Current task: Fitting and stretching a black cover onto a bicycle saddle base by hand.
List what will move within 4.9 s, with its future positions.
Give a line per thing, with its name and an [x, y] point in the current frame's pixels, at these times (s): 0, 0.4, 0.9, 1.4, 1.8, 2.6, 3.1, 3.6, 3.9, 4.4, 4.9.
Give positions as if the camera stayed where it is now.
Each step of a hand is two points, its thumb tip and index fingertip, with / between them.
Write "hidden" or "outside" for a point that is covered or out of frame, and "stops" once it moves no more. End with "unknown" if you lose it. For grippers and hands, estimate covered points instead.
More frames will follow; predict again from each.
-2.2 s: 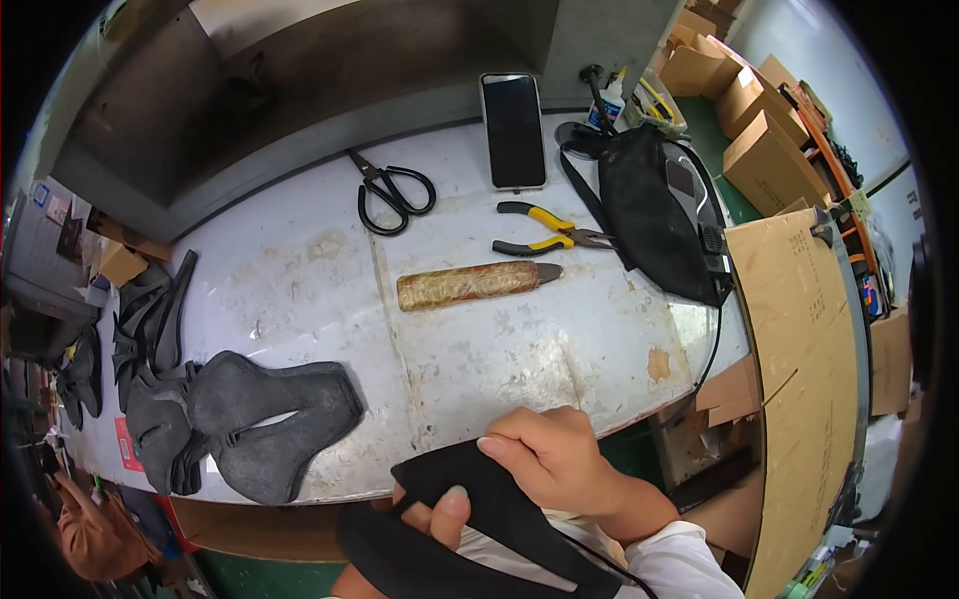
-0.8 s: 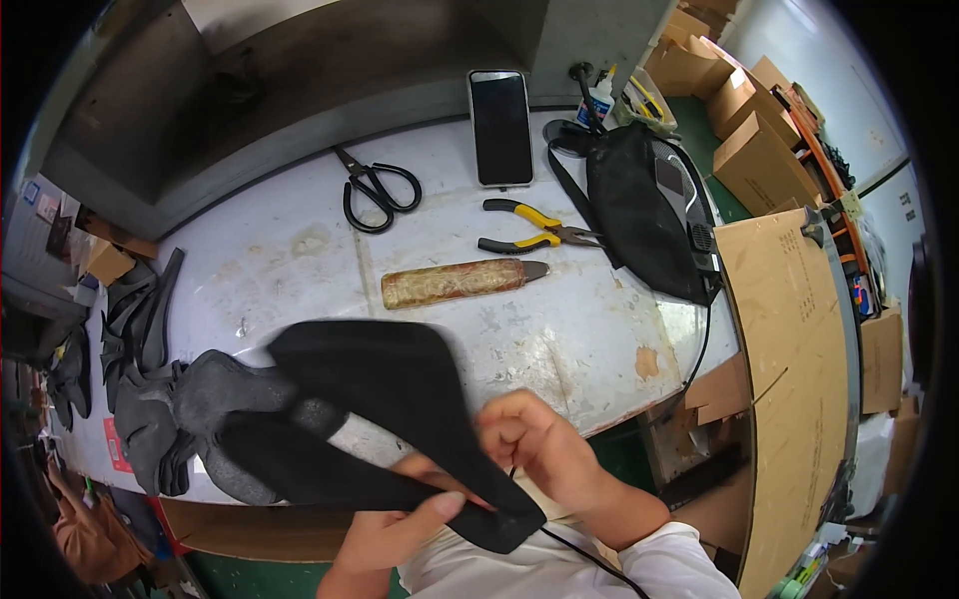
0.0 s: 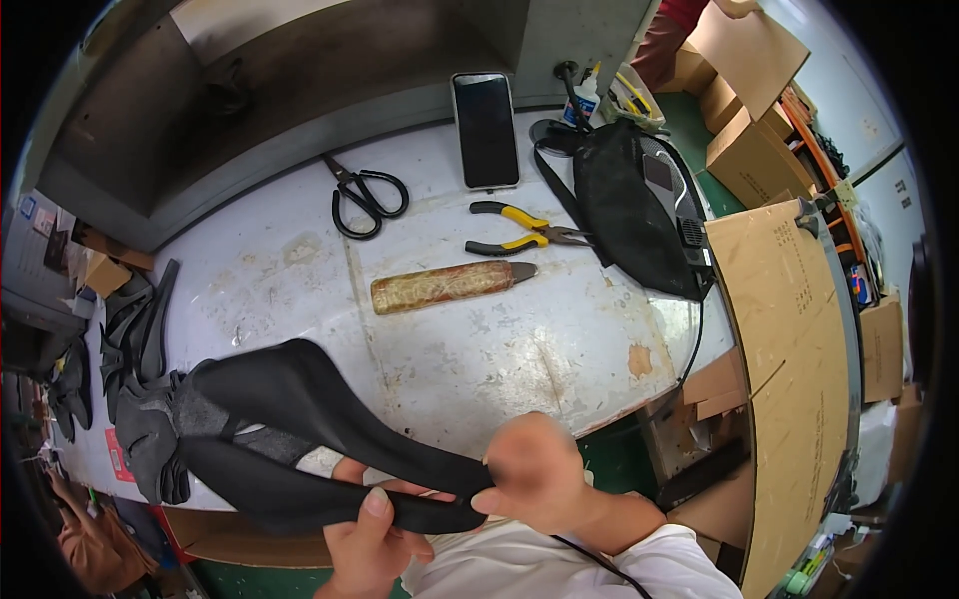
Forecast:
black covered bicycle saddle: [307, 434] [449, 510] [460, 517] [485, 528] [487, 526] [302, 59] stops
black covered bicycle saddle: [225, 93] [225, 93] [225, 93] [225, 93] [225, 93] [214, 94] [222, 172] [420, 517] [452, 539] [451, 524] [462, 528]
left hand: [380, 508]/[372, 447] [405, 471]/[426, 468] [431, 467]/[435, 471] [438, 455]/[443, 456] [434, 454]/[445, 459] [248, 110]/[240, 102] [243, 202]/[226, 193] [415, 488]/[395, 463] [462, 513]/[456, 496] [429, 489]/[423, 475] [414, 482]/[414, 454]
right hand: [481, 500]/[494, 445] [466, 449]/[471, 397] [454, 465]/[456, 411] [454, 463]/[485, 475] [472, 439]/[476, 456] [534, 421]/[520, 426] [521, 423]/[519, 427] [470, 448]/[478, 438] [446, 499]/[477, 490] [446, 462]/[456, 468] [438, 480]/[466, 485]

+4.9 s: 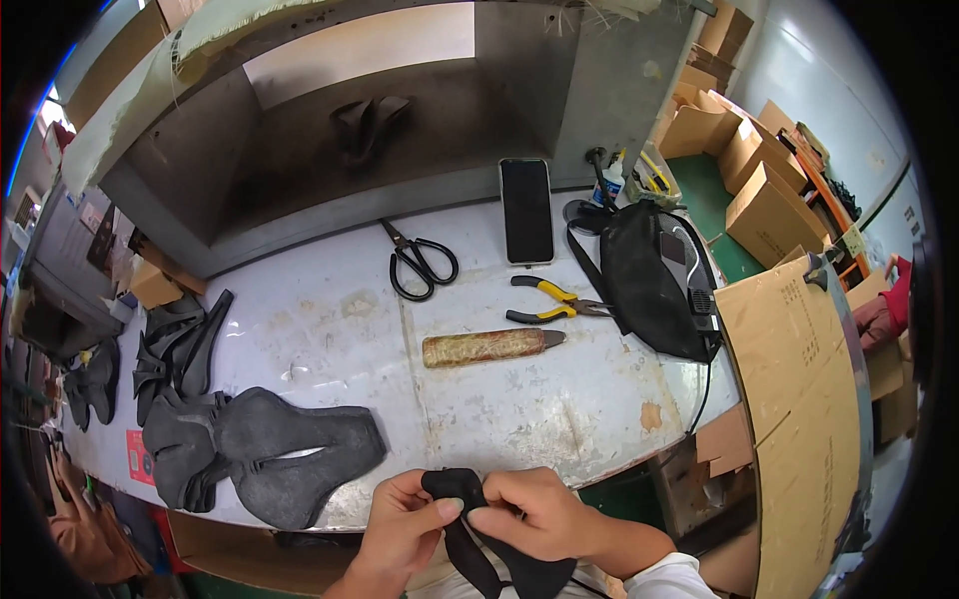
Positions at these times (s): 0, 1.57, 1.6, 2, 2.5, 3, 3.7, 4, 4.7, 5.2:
black covered bicycle saddle: [494, 547] [458, 546] [458, 547] [478, 531] [478, 545] [482, 544] [444, 477] [438, 505] [417, 465] [424, 502]
left hand: [455, 507]/[456, 485] [381, 480]/[384, 463] [380, 481]/[383, 463] [450, 503]/[453, 486] [463, 490]/[467, 507] [471, 511]/[467, 526] [476, 509]/[444, 476] [408, 482]/[424, 494] [475, 529]/[480, 528] [458, 528]/[452, 501]
right hand: [479, 504]/[500, 512] [499, 559]/[523, 564] [501, 557]/[522, 565] [467, 526]/[475, 508] [491, 525]/[483, 514] [501, 500]/[488, 488] [480, 516]/[458, 469] [482, 526]/[452, 485] [494, 479]/[476, 442] [488, 510]/[492, 469]

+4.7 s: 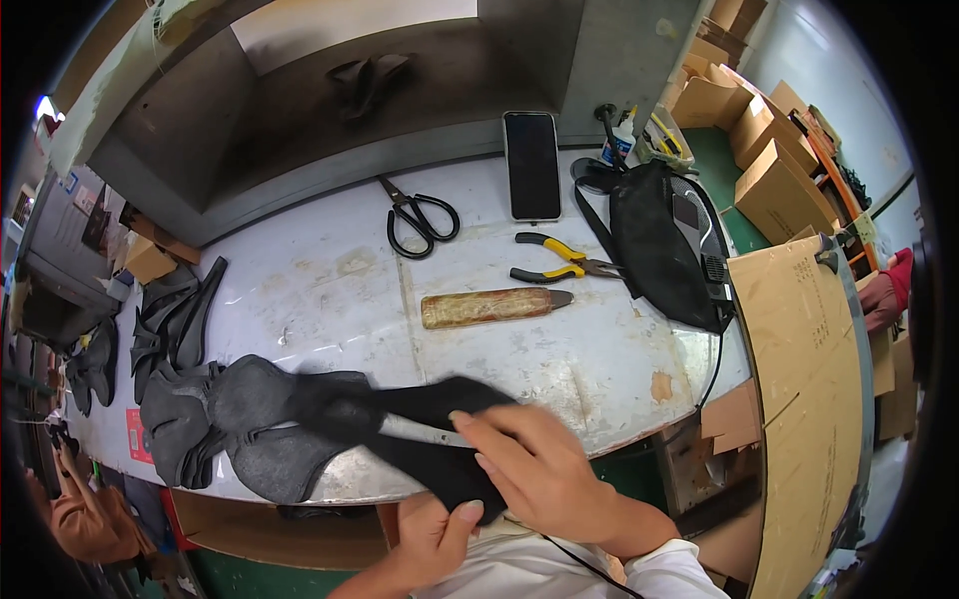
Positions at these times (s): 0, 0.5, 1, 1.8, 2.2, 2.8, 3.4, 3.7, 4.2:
black covered bicycle saddle: [412, 434] [419, 475] [413, 525] [420, 518] [420, 502] [427, 489] [489, 474] [471, 449] [527, 462]
left hand: [474, 504]/[480, 502] [456, 501]/[450, 473] [454, 542]/[456, 524] [463, 507]/[463, 488] [452, 483]/[449, 469] [432, 461]/[440, 450] [423, 478]/[412, 477] [424, 465]/[419, 465] [470, 491]/[459, 494]
right hand: [495, 450]/[475, 410] [488, 484]/[492, 439] [489, 489]/[500, 511] [498, 456]/[504, 477] [503, 460]/[510, 486] [509, 455]/[481, 480] [536, 452]/[548, 446] [493, 515]/[488, 459] [486, 514]/[496, 463]

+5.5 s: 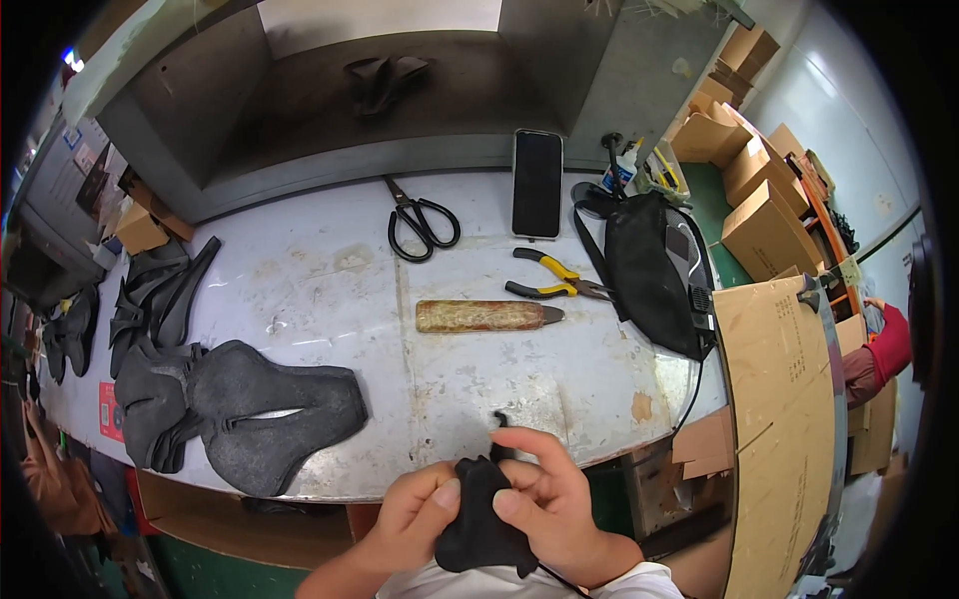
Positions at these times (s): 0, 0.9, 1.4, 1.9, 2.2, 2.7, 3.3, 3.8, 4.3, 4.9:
black covered bicycle saddle: [482, 517] [508, 456] [493, 470] [518, 446] [378, 373] [268, 526] hidden hidden hidden hidden
black split saddle base: hidden hidden hidden hidden hidden hidden [823, 549] [816, 548] [844, 547] [707, 417]
left hand: [454, 490]/[454, 510] [517, 494]/[493, 459] [411, 470]/[440, 475] [435, 476]/[472, 500] [380, 457]/[416, 468] [428, 449]/[445, 470] [496, 451]/[484, 442] [476, 428]/[458, 420] [467, 420]/[462, 421] [491, 437]/[493, 433]
right hand: [493, 503]/[501, 427] [524, 431]/[530, 373] [547, 422]/[515, 382] [642, 403]/[547, 392] [467, 518]/[458, 472] [440, 562]/[415, 529] [800, 511]/[802, 509] [793, 559]/[795, 562] [817, 556]/[811, 560] [756, 459]/[748, 472]

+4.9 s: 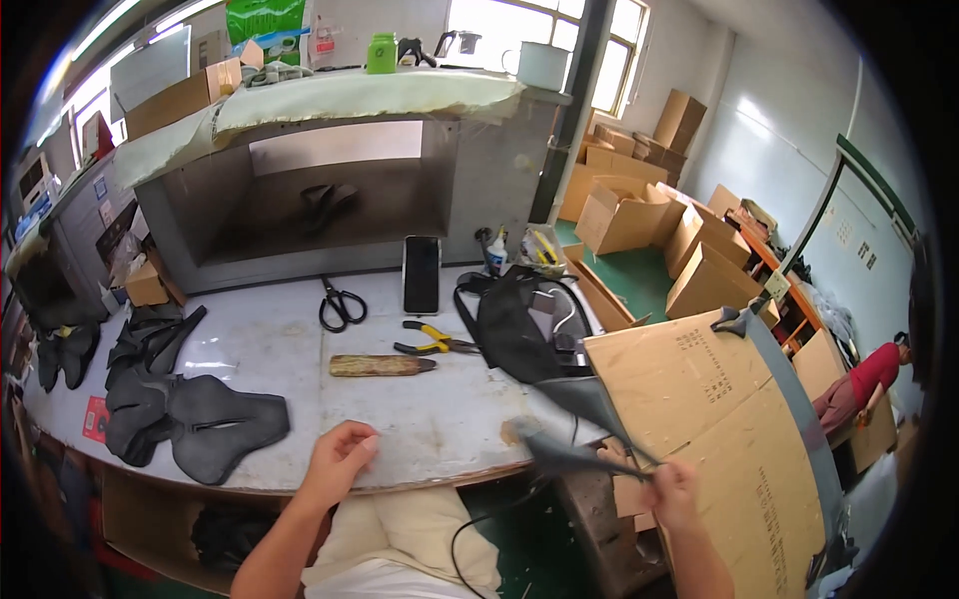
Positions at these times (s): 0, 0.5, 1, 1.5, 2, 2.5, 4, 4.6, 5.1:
black split saddle base: [581, 434] [348, 435] [309, 399] [364, 433] [357, 441] stops
black saddle cover sheet: [225, 425] [225, 425] [225, 425] [225, 425] [225, 425] [225, 432] [405, 545] [446, 459] [417, 490]
left hand: [370, 441]/[376, 443] [309, 428]/[318, 440] [332, 443]/[338, 451] [304, 424]/[315, 436] [284, 430]/[275, 418] [268, 429]/[266, 424] [338, 546]/[358, 527] [368, 517]/[397, 491] [379, 465]/[416, 460]
right hand: [661, 470]/[656, 485] [494, 412]/[429, 433] [330, 433]/[338, 411] [390, 455]/[395, 451] [535, 542]/[540, 543] [478, 489]/[490, 487] [412, 514]/[424, 508] [502, 474]/[506, 474] [506, 459]/[517, 471]

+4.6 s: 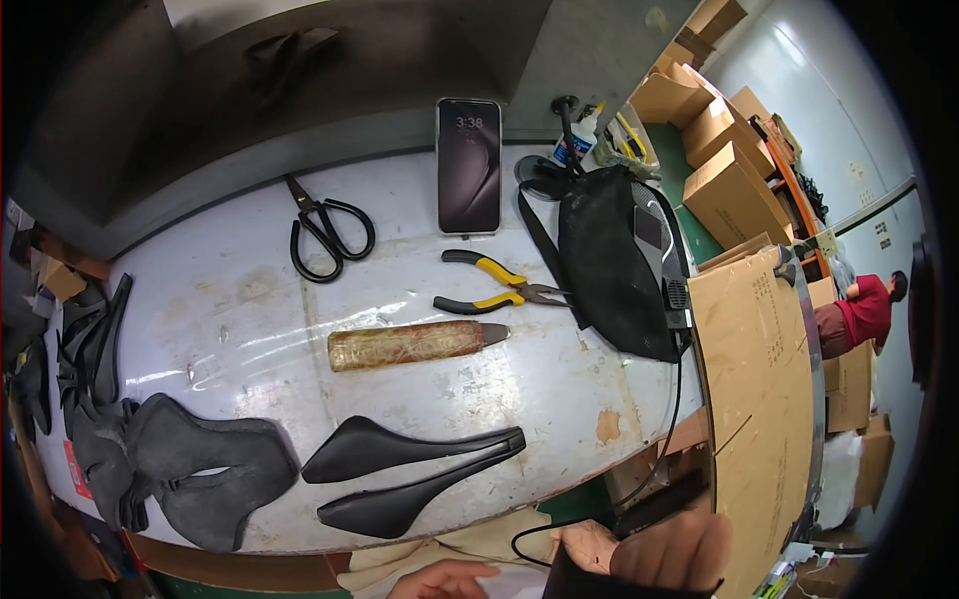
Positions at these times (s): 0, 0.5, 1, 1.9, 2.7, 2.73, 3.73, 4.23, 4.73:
black split saddle base: [397, 473] [397, 473] [397, 473] [397, 473] [397, 473] [397, 473] [405, 476] [409, 477] [418, 555]
black saddle cover sheet: [599, 584] [531, 577] [550, 569] [490, 565] [538, 575] [518, 574] [404, 483] [403, 467] [430, 541]
left hand: outside/[484, 555] [482, 579]/[504, 511] outside/[443, 588] outside/[391, 507] outside/[451, 548] outside/[445, 576] [368, 537]/[316, 475] [365, 528]/[284, 475] [346, 559]/[329, 517]
right hand: outside outside/[691, 598] [712, 572]/[682, 583] outside outside outside [520, 446]/[544, 454] [517, 445]/[525, 431] [540, 455]/[455, 459]

